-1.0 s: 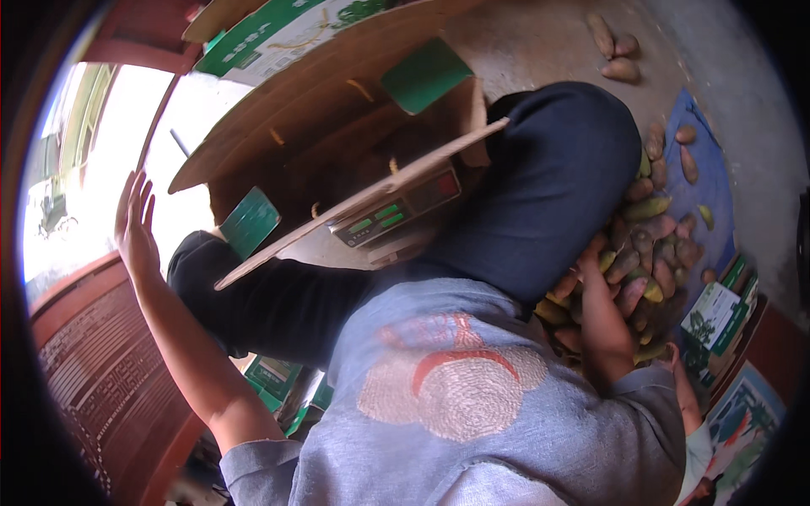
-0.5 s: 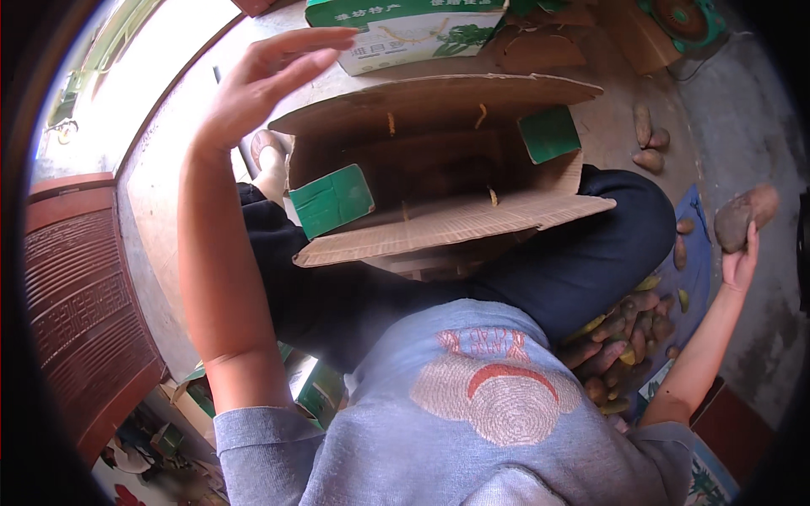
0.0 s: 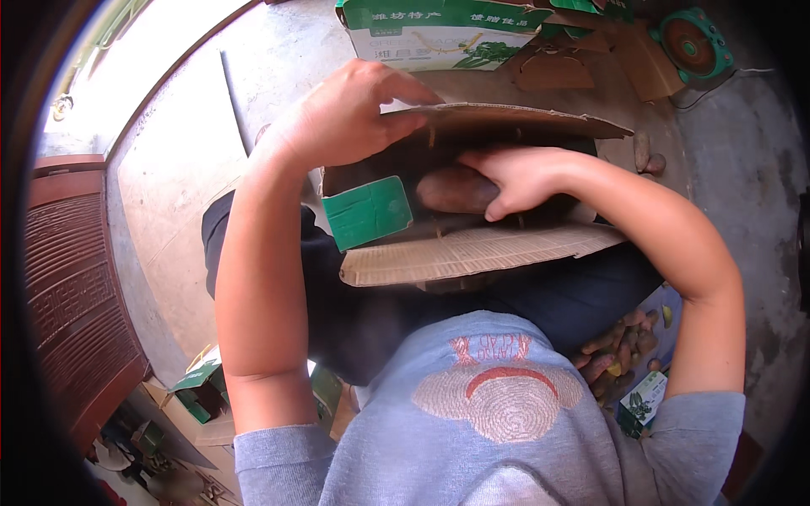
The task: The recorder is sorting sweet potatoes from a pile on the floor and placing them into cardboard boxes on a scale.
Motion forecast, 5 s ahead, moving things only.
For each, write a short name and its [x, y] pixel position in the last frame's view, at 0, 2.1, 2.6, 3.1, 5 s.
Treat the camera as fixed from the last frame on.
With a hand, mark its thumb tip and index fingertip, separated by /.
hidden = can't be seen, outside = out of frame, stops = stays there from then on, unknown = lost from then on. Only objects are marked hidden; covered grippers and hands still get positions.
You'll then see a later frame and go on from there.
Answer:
green and white cardboard box: [462, 196] [474, 176] stops
left hand: [419, 120]/[431, 102] [208, 94]/[215, 77] [222, 83]/[228, 67] [358, 48]/[373, 42] [277, 27]/[311, 37]
right hand: [498, 214]/[469, 162] [539, 321]/[562, 330] [531, 317]/[548, 318] [714, 281]/[706, 271] [648, 281]/[648, 276]

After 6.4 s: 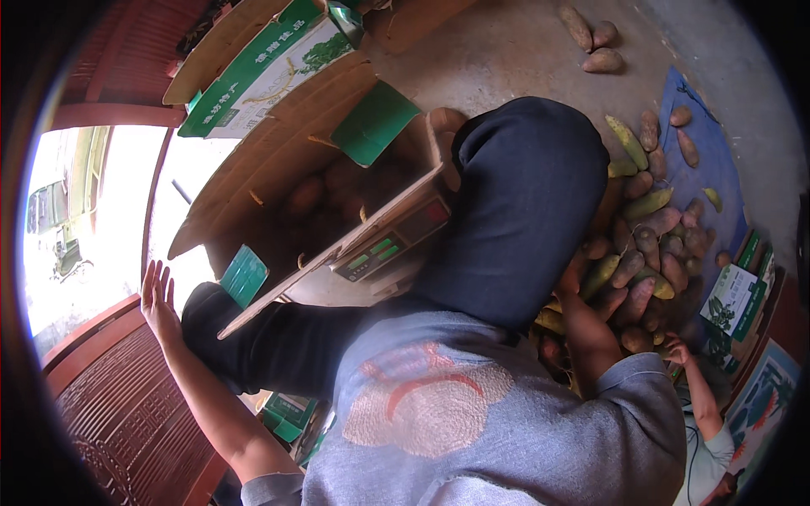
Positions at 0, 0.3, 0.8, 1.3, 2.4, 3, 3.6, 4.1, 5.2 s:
green and white cardboard box: [323, 196] [323, 196] [323, 196] [313, 214] [325, 187] [325, 187] [325, 187] [325, 187] [308, 204]
large green radish: hidden hidden [655, 157] [290, 168] [367, 183] stops
left hand: [152, 276]/[151, 260] [150, 276]/[149, 260] [152, 217]/[158, 192] [198, 222]/[198, 200] [187, 222]/[196, 201] [157, 214]/[169, 195] [161, 263]/[163, 250] [153, 249]/[154, 233] [196, 214]/[195, 201]
right hand: [543, 272]/[566, 256] [523, 250]/[543, 232] [656, 179]/[660, 157] [296, 201]/[269, 144] [366, 6]/outside [573, 271]/[572, 268] [510, 270]/[526, 255] [536, 202]/[552, 189] [317, 194]/[300, 174]

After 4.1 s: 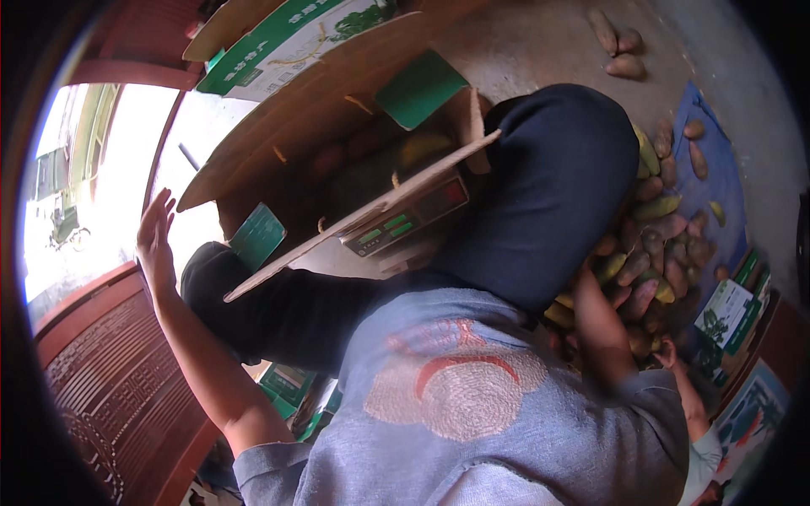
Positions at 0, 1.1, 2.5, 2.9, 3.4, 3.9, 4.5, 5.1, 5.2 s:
green and white cardboard box: [342, 158] [349, 161] [346, 149] [346, 149] [346, 149] [346, 149] [331, 176] [346, 186] [346, 177]
purple sweet potato: [639, 300] [639, 300] [639, 300] [639, 300] [639, 300] [615, 266] [141, 262] hidden hidden
left hand: [162, 203]/[165, 186] [217, 163]/[218, 150] [164, 211]/[164, 194] [153, 206]/[153, 189] [160, 219]/[160, 202] [162, 174]/[168, 147] [217, 171]/[215, 155] [216, 175]/[215, 168] [217, 171]/[218, 163]
right hand: [556, 192]/[573, 182] [350, 154]/[333, 134] [606, 303]/[619, 309] [590, 303]/[608, 319] [586, 296]/[599, 299] [618, 252]/[636, 234] [353, 170]/[325, 122] [252, 165]/[233, 159] [257, 85]/[226, 68]

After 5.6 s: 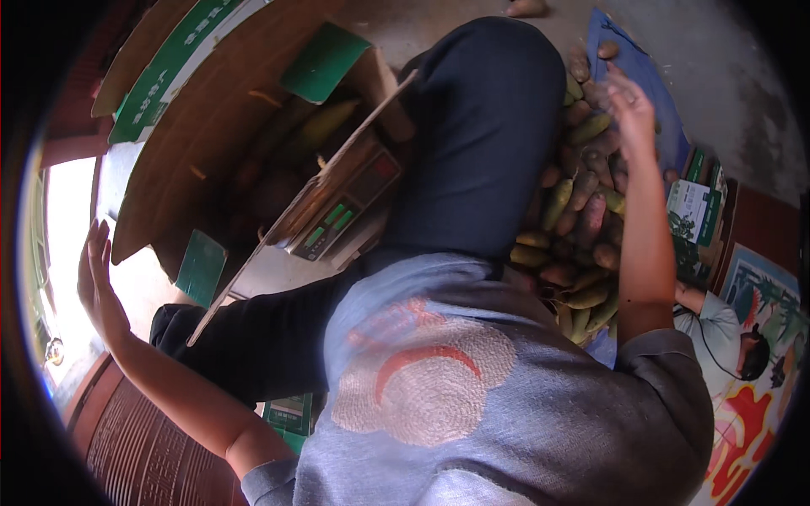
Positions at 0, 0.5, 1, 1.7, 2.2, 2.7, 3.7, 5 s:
green and white cardboard box: [259, 158] [259, 158] [259, 158] [259, 158] [264, 172] [261, 183] [250, 188] [250, 188]
plump brownish sweet potato: hidden [609, 201] [584, 174] [625, 124] [326, 64] [325, 160] stops
left hand: [93, 244]/[96, 220] [97, 280]/[97, 264] [100, 312]/[99, 295] [80, 241]/[84, 216] [140, 219]/[146, 203] [136, 222]/[142, 203] [87, 236]/[99, 207] [112, 205]/[95, 168]
right hand: [612, 88]/[609, 76] [596, 198]/[604, 189] [580, 185]/[594, 172] [609, 116]/[628, 114] [279, 97]/[202, 46] [228, 115]/[164, 111] [538, 178]/[545, 172] [461, 127]/[396, 59]

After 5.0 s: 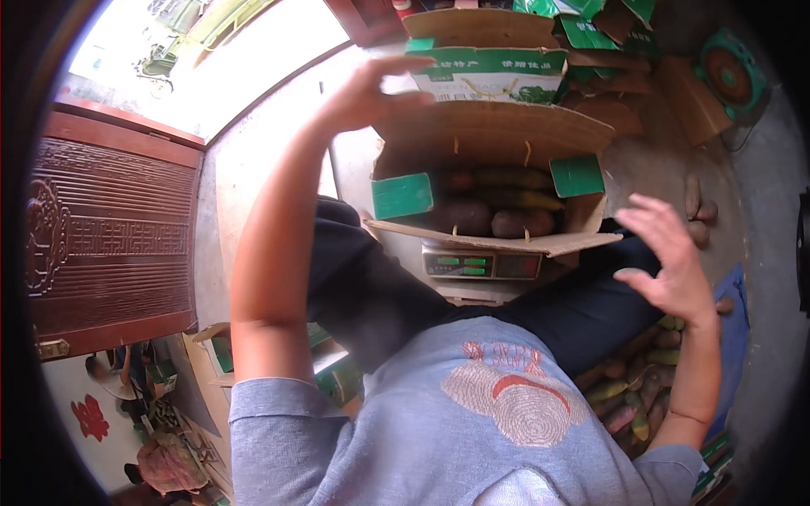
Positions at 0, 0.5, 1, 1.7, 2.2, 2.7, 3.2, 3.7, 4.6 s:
green and white cardboard box: [487, 183] [458, 187] [256, 171] [250, 292] [228, 265] stops
green and white cardboard box: [487, 63] [487, 63] [487, 63] [487, 63] [487, 63] [487, 63] [476, 55] [452, 64] [479, 190]
left hand: [428, 98]/[430, 63] [420, 110]/[413, 110] [229, 149]/[225, 151] [194, 284]/[196, 288] [205, 168]/[200, 143] [313, 30]/[282, 8] [325, 21]/[302, 7] [317, 33]/[297, 19] [400, 138]/[393, 136]
right hand: [630, 272]/[634, 216] [588, 234]/[574, 224] [339, 148]/[330, 149] [234, 296]/[231, 293] [477, 109]/[475, 98] [528, 64]/[526, 45] [516, 62]/[505, 57] [509, 39]/[496, 38] [516, 229]/[512, 224]

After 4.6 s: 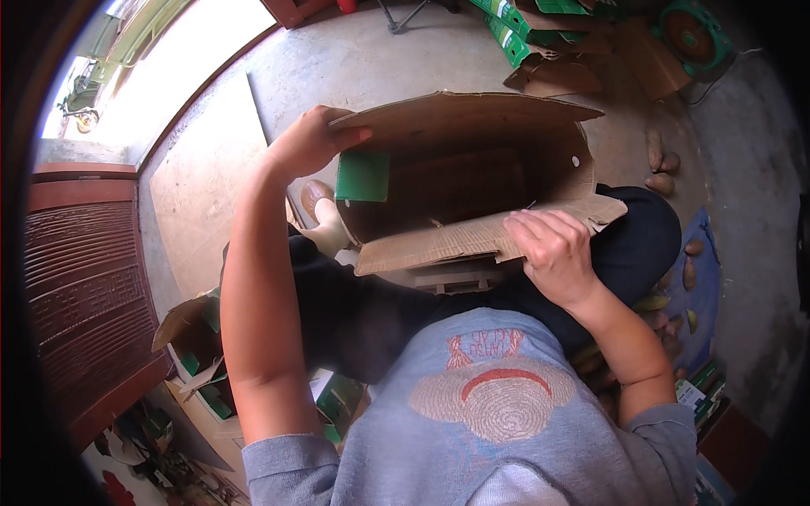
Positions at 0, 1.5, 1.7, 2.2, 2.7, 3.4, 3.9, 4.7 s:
green and white cardboard box: [468, 183] [478, 170] [478, 170] [478, 170] [478, 170] [478, 170] [467, 180] [469, 189]
small yellow-green radish: hidden hidden hidden hidden hidden [741, 215] [472, 165] hidden
left hand: [372, 136]/[359, 133] [267, 73]/[282, 62] [259, 80]/[275, 73] [243, 110]/[252, 92] [253, 109]/[258, 92] [406, 77]/[415, 57] [410, 121]/[423, 96] [413, 121]/[417, 108]
right hand: [526, 229]/[523, 225] [644, 298]/[651, 290] [583, 341]/[586, 334] [538, 352]/[542, 341] [543, 344]/[549, 338] [769, 237]/[767, 229] [534, 114]/[524, 122] [595, 145]/[570, 107]

